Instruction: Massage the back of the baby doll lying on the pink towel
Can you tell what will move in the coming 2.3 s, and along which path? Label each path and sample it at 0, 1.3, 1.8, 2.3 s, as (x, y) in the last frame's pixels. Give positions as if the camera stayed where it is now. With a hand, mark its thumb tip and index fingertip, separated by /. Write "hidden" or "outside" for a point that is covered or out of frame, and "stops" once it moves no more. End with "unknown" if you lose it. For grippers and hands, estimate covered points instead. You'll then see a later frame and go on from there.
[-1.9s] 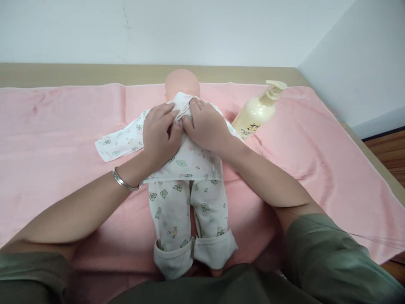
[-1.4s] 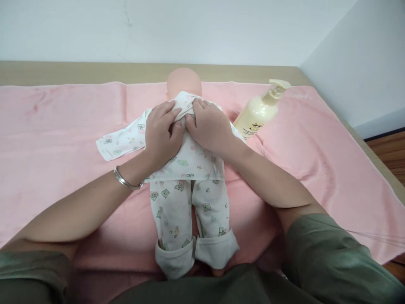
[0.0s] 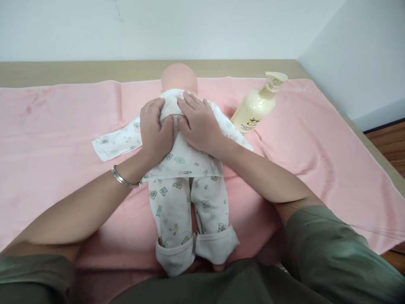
right hand: (181, 114)/(177, 96) (185, 111)/(171, 97) outside (240, 52)/(237, 86)

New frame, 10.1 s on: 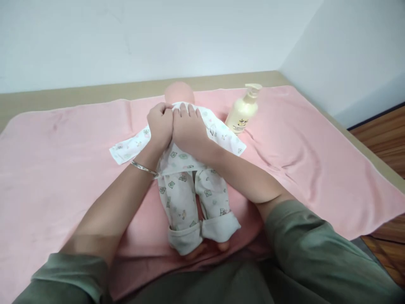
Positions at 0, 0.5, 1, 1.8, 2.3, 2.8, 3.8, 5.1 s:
right hand: (177, 120)/(176, 109) (176, 130)/(164, 114) (174, 134)/(162, 125) (183, 127)/(187, 109) (181, 126)/(177, 109) (179, 123)/(180, 104) (182, 121)/(192, 106) (183, 121)/(189, 113)

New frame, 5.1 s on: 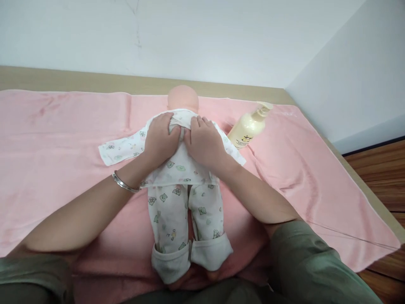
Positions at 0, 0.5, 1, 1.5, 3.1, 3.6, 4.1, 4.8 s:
left hand: (175, 126)/(176, 114) (176, 127)/(178, 118) (178, 128)/(178, 116) (176, 126)/(175, 114) (177, 130)/(181, 123) (176, 130)/(180, 123) (177, 126)/(178, 117) (176, 129)/(177, 116)
right hand: (185, 128)/(192, 119) (185, 129)/(189, 117) (185, 128)/(191, 115) (184, 125)/(192, 111) (185, 126)/(192, 111) (185, 129)/(189, 114) (181, 140)/(182, 121) (187, 128)/(188, 112)

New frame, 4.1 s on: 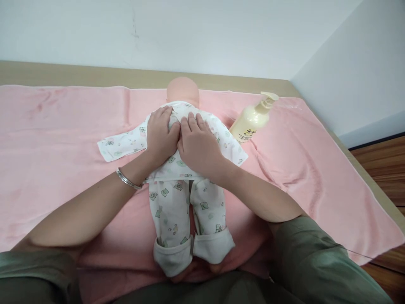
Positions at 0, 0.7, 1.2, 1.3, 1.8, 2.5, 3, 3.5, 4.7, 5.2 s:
right hand: (181, 135)/(182, 116) (187, 122)/(189, 105) (180, 136)/(179, 114) (181, 131)/(181, 111) (179, 135)/(177, 113) (186, 123)/(186, 107) (181, 132)/(180, 114) (183, 132)/(177, 107) (188, 116)/(179, 96) (190, 103)/(188, 75)

